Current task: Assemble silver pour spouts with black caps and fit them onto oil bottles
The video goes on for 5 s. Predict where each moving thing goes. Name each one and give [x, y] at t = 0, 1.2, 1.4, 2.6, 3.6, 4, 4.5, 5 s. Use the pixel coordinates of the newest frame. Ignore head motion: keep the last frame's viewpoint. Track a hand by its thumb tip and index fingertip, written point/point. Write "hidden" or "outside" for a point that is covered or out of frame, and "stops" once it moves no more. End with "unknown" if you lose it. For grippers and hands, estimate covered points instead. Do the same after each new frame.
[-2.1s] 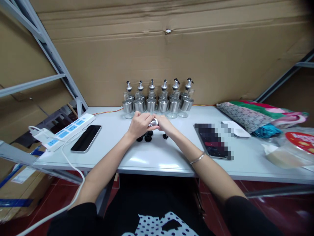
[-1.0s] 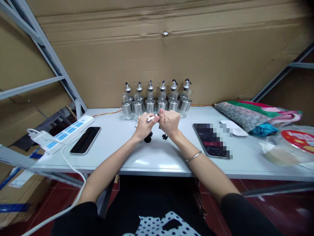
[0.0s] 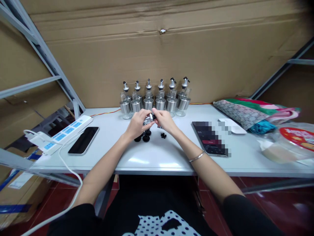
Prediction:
silver pour spout shell: [149, 119] [143, 115] [144, 116] [144, 118] [141, 116] [142, 118] [144, 117] [131, 113]
black round stopper: [154, 117] [149, 113] [149, 115] [148, 116] [147, 114] [146, 117] [148, 116] [157, 108]
left hand: [154, 122]/[152, 115] [147, 116]/[147, 113] [148, 117]/[148, 115] [147, 121]/[147, 114] [147, 119]/[145, 113] [146, 121]/[146, 116] [149, 120]/[149, 114] [137, 114]/[132, 111]
right hand: [152, 107]/[156, 122] [149, 116]/[147, 115] [150, 117]/[148, 116] [148, 117]/[149, 114] [149, 116]/[148, 112] [147, 119]/[146, 117] [150, 117]/[151, 116] [159, 110]/[158, 107]

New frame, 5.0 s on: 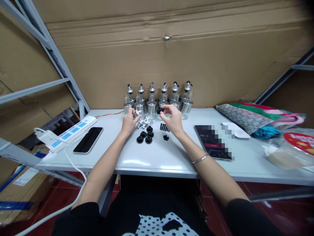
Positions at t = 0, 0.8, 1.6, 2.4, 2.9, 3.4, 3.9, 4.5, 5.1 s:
silver pour spout shell: [134, 115] [144, 120] [144, 120] [144, 120] [144, 120] [144, 120] hidden hidden hidden
black round stopper: [160, 111] [152, 122] [144, 132] [149, 129] hidden hidden hidden hidden hidden
left hand: [140, 116]/[136, 113] [148, 123]/[147, 117] [146, 123]/[146, 118] [147, 123]/[146, 118] [146, 123]/[146, 119] [146, 123]/[146, 119] [141, 117]/[142, 115] [135, 114]/[134, 111] [146, 117]/[146, 112]
right hand: [162, 112]/[161, 109] [155, 123]/[151, 120] [146, 130]/[140, 130] [153, 125]/[146, 124] [145, 130]/[143, 126] [139, 145]/[136, 132] [157, 121]/[160, 114] [181, 100]/[197, 93] [188, 83]/[186, 85]

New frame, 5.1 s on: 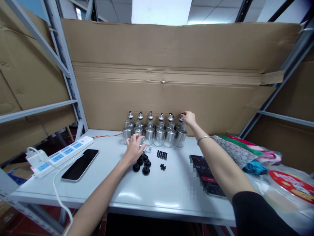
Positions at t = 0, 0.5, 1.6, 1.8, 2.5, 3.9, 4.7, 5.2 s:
glass oil bottle with steel sleeve: [180, 128] [193, 109] [151, 147] [152, 147] [153, 148] [154, 151] [182, 134] [181, 133]
silver pour spout with black stopper: [182, 119] [207, 89] [151, 124] [153, 124] [154, 124] [158, 124] [189, 116] [189, 119]
left hand: [145, 142]/[145, 137] [155, 150]/[146, 131] [159, 159]/[156, 153] [159, 160]/[154, 154] [162, 162]/[157, 154] [154, 164]/[161, 160] [135, 133]/[134, 132] [127, 131]/[126, 130]
right hand: [182, 114]/[181, 116] [212, 82]/[205, 82] [149, 126]/[147, 123] [150, 125]/[148, 122] [156, 120]/[150, 123] [163, 113]/[151, 124] [186, 113]/[182, 115] [187, 117]/[186, 118]

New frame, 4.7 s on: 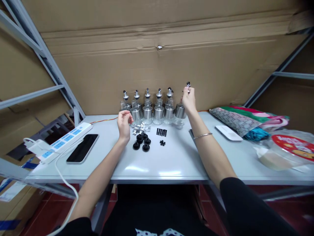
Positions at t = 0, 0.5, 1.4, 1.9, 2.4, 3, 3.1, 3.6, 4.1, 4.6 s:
silver pour spout with black stopper: [188, 89] [189, 93] [145, 116] [146, 125] [146, 129] [147, 133] [147, 133] [147, 131] [145, 129] [145, 129]
black nozzle tube: hidden hidden hidden [150, 121] [149, 124] [155, 124] [156, 124] [161, 124] [163, 125] [170, 134]
left hand: [130, 114]/[128, 113] [123, 114]/[121, 112] [147, 126]/[144, 118] [146, 131]/[146, 127] [149, 132]/[147, 132] [150, 135]/[148, 137] [150, 135]/[147, 137] [149, 133]/[147, 135] [147, 130]/[145, 132] [147, 130]/[145, 132]
right hand: [186, 85]/[181, 89] [186, 91]/[186, 92] [142, 115]/[143, 118] [148, 127]/[149, 122] [146, 128]/[148, 125] [148, 129]/[153, 132] [148, 129]/[153, 132] [163, 115]/[162, 125] [165, 124]/[167, 127] [172, 133]/[173, 130]

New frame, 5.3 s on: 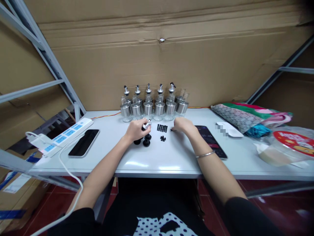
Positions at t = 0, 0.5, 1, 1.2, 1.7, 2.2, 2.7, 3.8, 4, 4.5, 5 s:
left hand: [149, 126]/[145, 128] [148, 126]/[146, 128] [148, 126]/[145, 128] [148, 126]/[145, 128] [148, 126]/[145, 128] [149, 126]/[146, 128] [151, 126]/[148, 127] [148, 124]/[150, 123] stops
right hand: [174, 129]/[174, 127] [174, 129]/[174, 132] [176, 130]/[174, 131] [175, 131]/[174, 130] [170, 131]/[173, 133] [166, 122]/[166, 125] [152, 121]/[149, 122] [151, 124]/[149, 124] stops

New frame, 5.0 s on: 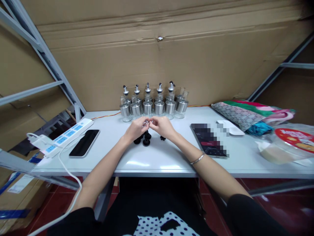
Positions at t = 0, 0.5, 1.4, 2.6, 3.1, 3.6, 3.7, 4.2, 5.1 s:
tiny black spout cap: hidden hidden hidden [151, 119] [151, 120] [153, 120] [155, 126] [162, 130] [159, 132]
right hand: [150, 123]/[148, 124] [149, 119]/[148, 123] [149, 119]/[155, 124] [151, 120]/[151, 122] [151, 118]/[152, 124] [152, 120]/[158, 126] [153, 125]/[159, 129] [163, 133]/[167, 133] [158, 134]/[163, 136]

